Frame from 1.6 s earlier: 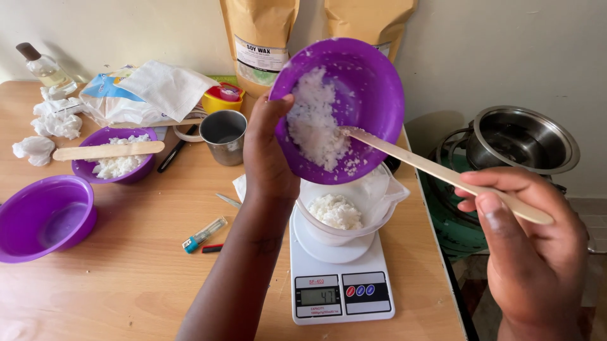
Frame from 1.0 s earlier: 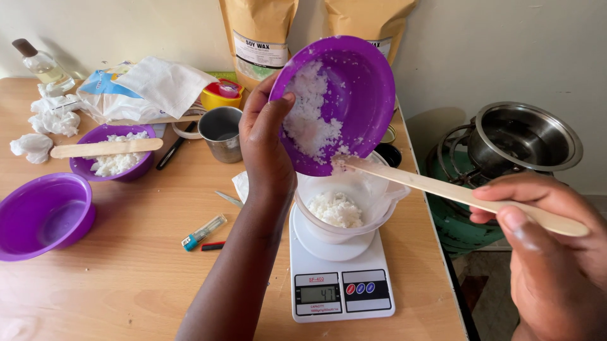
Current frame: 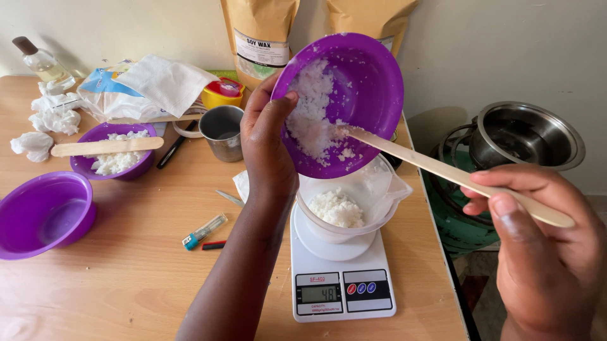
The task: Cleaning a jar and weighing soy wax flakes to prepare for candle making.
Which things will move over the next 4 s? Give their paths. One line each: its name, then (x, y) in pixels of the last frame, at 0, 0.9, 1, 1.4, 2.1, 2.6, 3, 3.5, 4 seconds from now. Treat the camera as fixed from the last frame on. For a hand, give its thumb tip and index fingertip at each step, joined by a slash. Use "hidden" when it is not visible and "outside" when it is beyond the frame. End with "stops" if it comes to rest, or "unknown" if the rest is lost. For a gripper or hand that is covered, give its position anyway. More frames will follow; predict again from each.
flat wooden stick: (457, 176) (476, 195) (469, 179) (441, 164) (470, 193) (478, 210) (456, 197) (414, 200) (450, 182)
right hand: (503, 198)/(484, 179) (529, 214)/(501, 190) (519, 196)/(493, 180) (489, 172)/(464, 168) (529, 208)/(496, 191) (529, 233)/(498, 208) (507, 229)/(480, 199) (434, 236)/(424, 208) (484, 201)/(469, 183)

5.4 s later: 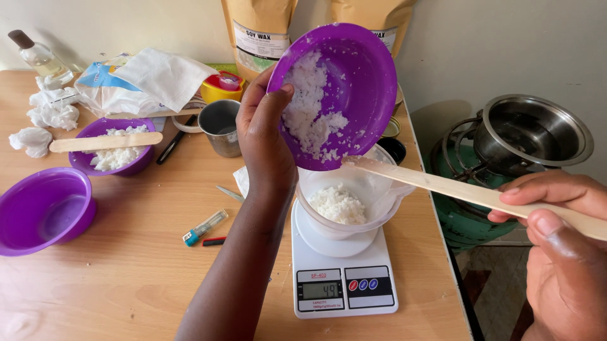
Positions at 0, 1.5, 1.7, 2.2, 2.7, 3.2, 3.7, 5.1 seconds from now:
purple bowl with wax flakes: (332, 96) (318, 103) (324, 107) (305, 105) (134, 164) (149, 177) (157, 178) (158, 181)
flat wooden stick: (476, 195) (404, 141) (401, 143) (365, 123) (178, 175) (187, 174) (194, 186) (194, 186)
white digital kitchen scale: (343, 263) (343, 263) (343, 263) (343, 263) (343, 263) (343, 263) (343, 263) (335, 244)
left hand: (286, 93)/(289, 69) (257, 102)/(282, 81) (270, 105)/(285, 86) (252, 104)/(277, 78) (94, 180)/(110, 153) (164, 208)/(141, 197) (116, 199)/(107, 212) (334, 296)/(277, 248)
right hand: (545, 220)/(510, 197) (441, 220)/(486, 133) (450, 198)/(475, 131) (452, 224)/(489, 145) (523, 269)/(526, 237) (488, 279)/(480, 246) (478, 287)/(463, 266) (381, 295)/(389, 254)

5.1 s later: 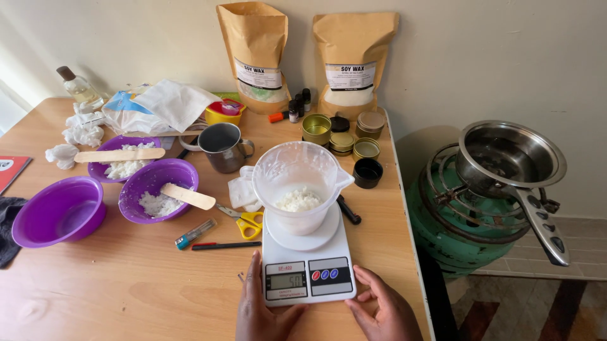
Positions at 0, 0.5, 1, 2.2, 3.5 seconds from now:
white digital kitchen scale: (306, 253) (304, 241) (302, 229) (292, 202) (292, 202)
left hand: (305, 303)/(254, 254) (304, 289)/(254, 253) (300, 278)/(251, 250) (386, 329)/(376, 285) (205, 318)/(238, 326)
right hand: (349, 304)/(358, 266) (355, 302)/(353, 273) (336, 311)/(345, 266) (384, 287)/(363, 240) (341, 260)/(333, 264)

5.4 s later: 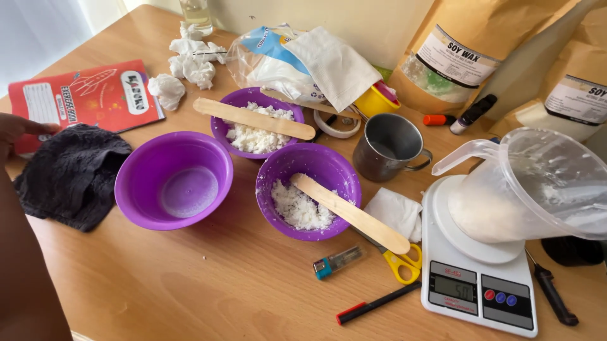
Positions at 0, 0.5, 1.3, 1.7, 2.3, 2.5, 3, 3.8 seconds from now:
red exercise book: (87, 102) (160, 170) hidden outside outside outside outside outside

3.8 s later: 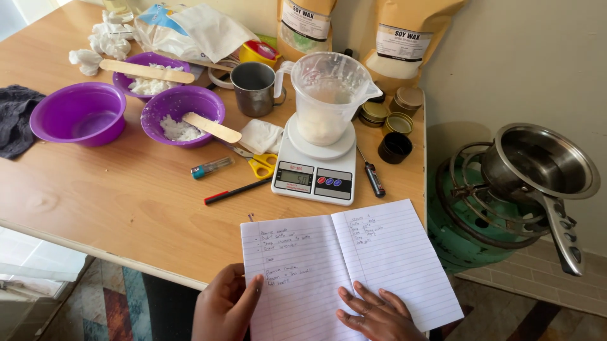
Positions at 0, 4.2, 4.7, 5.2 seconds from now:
clear plastic measuring jug: (328, 97) (484, 76) outside outside
left hand: (262, 280)/(260, 277) (439, 85)/(423, 90) (581, 117)/(550, 127) (576, 165)/(534, 151)

